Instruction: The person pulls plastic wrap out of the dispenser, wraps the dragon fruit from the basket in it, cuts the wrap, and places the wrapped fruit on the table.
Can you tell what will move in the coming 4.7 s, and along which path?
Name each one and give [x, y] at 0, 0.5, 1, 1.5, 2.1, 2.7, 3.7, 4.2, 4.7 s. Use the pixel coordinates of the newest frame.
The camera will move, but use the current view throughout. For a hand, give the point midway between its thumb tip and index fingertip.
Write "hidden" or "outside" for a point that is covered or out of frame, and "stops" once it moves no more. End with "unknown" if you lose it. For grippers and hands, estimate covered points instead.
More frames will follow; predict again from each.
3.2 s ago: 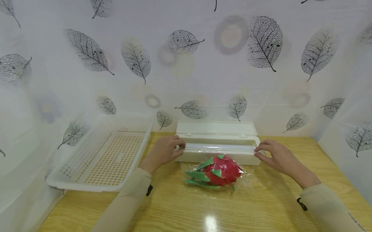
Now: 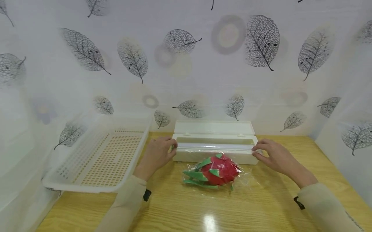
left hand: [176, 149] [174, 165] [176, 157] [180, 154] [182, 162] [183, 160] [199, 157] [205, 164] [215, 157]
right hand: [253, 155] [258, 164] [255, 160] [251, 157] [253, 167] [257, 167] [240, 159] [235, 167] [236, 168]

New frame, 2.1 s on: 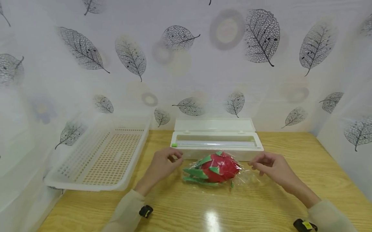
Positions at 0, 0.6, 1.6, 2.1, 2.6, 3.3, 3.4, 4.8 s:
left hand: [182, 160] [183, 158] [199, 155] [205, 161] [215, 155] [231, 167] [231, 167] [230, 171]
right hand: [253, 165] [258, 164] [240, 157] [235, 165] [236, 166] [239, 166] [239, 167] [245, 173]

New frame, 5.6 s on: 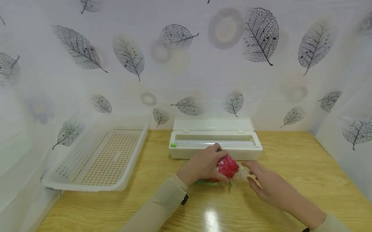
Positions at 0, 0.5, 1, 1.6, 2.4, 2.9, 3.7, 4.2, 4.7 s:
left hand: [229, 168] [229, 168] [227, 166] [189, 174] [195, 176] [193, 178] [191, 173] [198, 171] [199, 172]
right hand: [246, 170] [238, 172] [236, 169] [227, 168] [231, 167] stops

